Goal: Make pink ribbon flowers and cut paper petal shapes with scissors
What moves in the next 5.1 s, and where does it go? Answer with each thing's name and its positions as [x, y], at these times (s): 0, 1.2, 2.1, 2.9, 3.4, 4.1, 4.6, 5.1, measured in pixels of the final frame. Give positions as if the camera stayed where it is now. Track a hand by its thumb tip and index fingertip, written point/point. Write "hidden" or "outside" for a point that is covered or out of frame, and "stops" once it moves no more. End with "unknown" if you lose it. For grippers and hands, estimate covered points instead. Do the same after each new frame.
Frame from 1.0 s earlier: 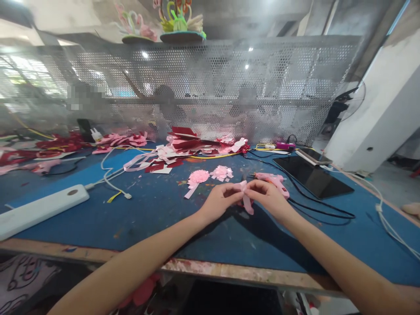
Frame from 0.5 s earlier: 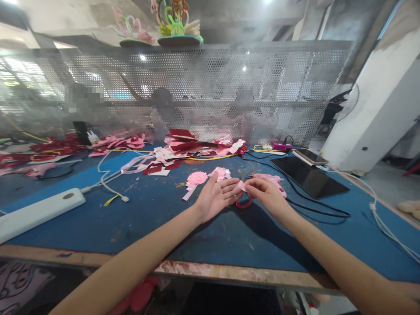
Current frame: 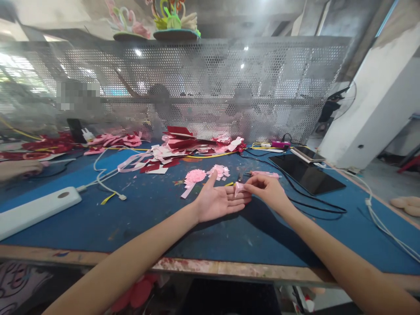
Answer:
pink ribbon strip: [239, 188] [239, 193] [216, 188] [215, 185] [231, 198] [232, 206] [232, 198] [233, 189]
left hand: [219, 171]/[247, 190] [238, 191]/[238, 188] [219, 176]/[216, 182] [218, 176]/[216, 181] [235, 190]/[234, 192] [238, 200]/[239, 203] [237, 191]/[236, 194] [235, 186]/[233, 189]
right hand: [244, 186]/[245, 187] [241, 191]/[240, 184] [243, 185]/[247, 181] [241, 188]/[244, 186] [239, 191]/[235, 185] [239, 190]/[240, 192] [239, 190]/[236, 183] [228, 201]/[231, 207]

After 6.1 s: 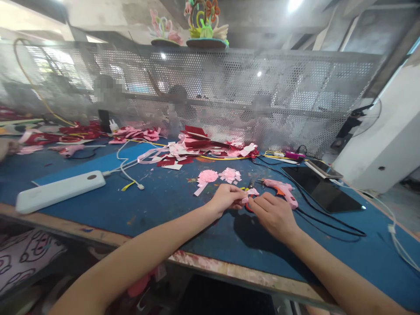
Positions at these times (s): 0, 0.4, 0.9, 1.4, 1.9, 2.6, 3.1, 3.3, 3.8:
pink ribbon strip: [248, 196] [243, 192] [242, 183] [239, 183] [240, 184] [241, 184] [243, 185] [242, 187] [243, 193]
left hand: [250, 196]/[248, 197] [243, 185]/[240, 189] [245, 182]/[240, 183] [245, 182]/[237, 182] [243, 177]/[239, 180] [254, 195]/[245, 185] [254, 195]/[247, 185] [254, 199]/[248, 186] [251, 206]/[250, 193]
right hand: [254, 203]/[250, 207] [254, 204]/[248, 206] [246, 204]/[241, 201] [248, 205]/[243, 204] [248, 198]/[251, 202] [252, 195]/[254, 199] [252, 194]/[255, 198] [251, 194]/[257, 196] [258, 205]/[253, 198]

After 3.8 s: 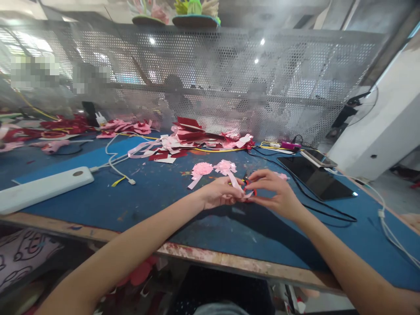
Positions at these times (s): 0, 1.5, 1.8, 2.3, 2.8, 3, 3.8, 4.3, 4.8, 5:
pink ribbon strip: [236, 185] [236, 183] [236, 184] [237, 183] [238, 183] [238, 182] [235, 175] [235, 173] [233, 170] [237, 170]
left hand: [245, 197]/[244, 185] [250, 195]/[246, 184] [249, 194]/[243, 183] [247, 193]/[241, 182] [246, 194]/[244, 184] [246, 199]/[244, 184] [247, 191]/[242, 176] [247, 189]/[241, 173] [244, 186]/[238, 171] [244, 186]/[236, 173]
right hand: [252, 197]/[246, 190] [246, 190]/[245, 193] [246, 190]/[246, 193] [245, 192]/[246, 195] [247, 193]/[247, 196] [246, 192]/[246, 193] [277, 168]/[282, 165] [264, 179]/[263, 171] [278, 183]/[285, 183] [279, 184]/[282, 188]

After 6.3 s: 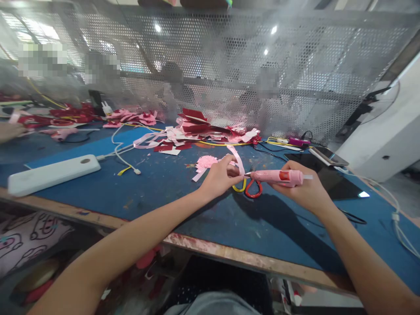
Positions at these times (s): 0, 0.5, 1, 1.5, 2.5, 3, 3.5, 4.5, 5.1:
pink ribbon strip: [239, 163] [240, 163] [239, 163] [242, 167] [244, 171] [247, 174] [245, 186] [253, 176] [255, 184]
pink hot glue gun: [280, 178] [280, 177] [280, 178] [301, 174] stops
left hand: [247, 178]/[241, 166] [246, 178]/[240, 166] [247, 177]/[239, 164] [250, 177]/[243, 166] [253, 181]/[248, 173] [252, 189]/[254, 188] [251, 188]/[251, 183] [251, 189]/[249, 186] [258, 193]/[256, 185]
right hand: [272, 183]/[286, 182] [274, 184]/[287, 182] [277, 183]/[292, 182] [308, 161]/[325, 159] [259, 184]/[260, 185] [258, 189]/[258, 190] [257, 189]/[258, 190] [256, 189]/[259, 190] [259, 188]/[261, 189]

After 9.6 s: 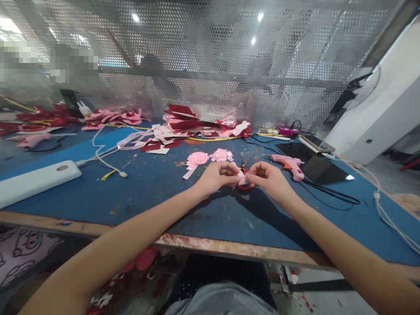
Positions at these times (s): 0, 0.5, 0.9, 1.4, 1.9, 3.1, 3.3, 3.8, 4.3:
pink ribbon strip: [241, 177] [241, 176] [241, 175] [243, 174] [241, 172] [243, 167] [239, 164] [234, 155] [224, 149]
left hand: [244, 180]/[238, 175] [244, 183]/[239, 177] [244, 181]/[238, 177] [245, 179]/[240, 176] [243, 178]/[239, 175] [242, 175]/[236, 168] [240, 172]/[232, 165] [235, 166]/[234, 155] [226, 156]/[224, 149]
right hand: [246, 178]/[251, 175] [245, 180]/[248, 176] [246, 182]/[247, 175] [250, 175]/[250, 168] [243, 178]/[246, 178] [251, 170]/[260, 165] [251, 169]/[257, 166] [237, 186]/[235, 184] [261, 184]/[259, 181]

